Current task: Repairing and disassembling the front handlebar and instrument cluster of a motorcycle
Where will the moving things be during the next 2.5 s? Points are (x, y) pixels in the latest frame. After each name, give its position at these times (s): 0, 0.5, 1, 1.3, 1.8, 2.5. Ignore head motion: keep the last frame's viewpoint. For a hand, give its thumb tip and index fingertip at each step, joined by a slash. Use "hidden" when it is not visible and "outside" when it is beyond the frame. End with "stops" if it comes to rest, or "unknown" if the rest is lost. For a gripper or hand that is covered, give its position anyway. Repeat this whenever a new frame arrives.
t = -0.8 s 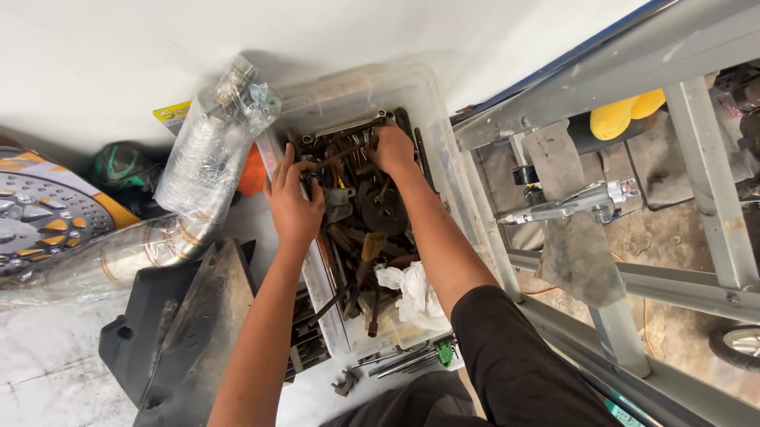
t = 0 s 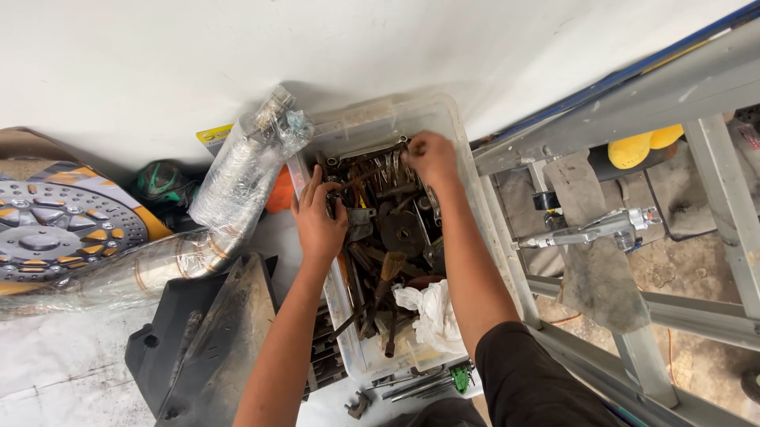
silver ring wrench: (368, 151) (368, 151) (368, 151) (359, 152) (357, 159) (346, 164)
left hand: (337, 201)/(339, 189) (336, 202)/(338, 190) (337, 201)/(339, 189) (336, 200)/(338, 189) (336, 201)/(337, 189) (325, 204)/(322, 185)
right hand: (405, 154)/(409, 148) (414, 164)/(415, 156) (403, 162)/(400, 153) (395, 150)/(381, 141) (384, 155)/(370, 145) (355, 160)/(370, 161)

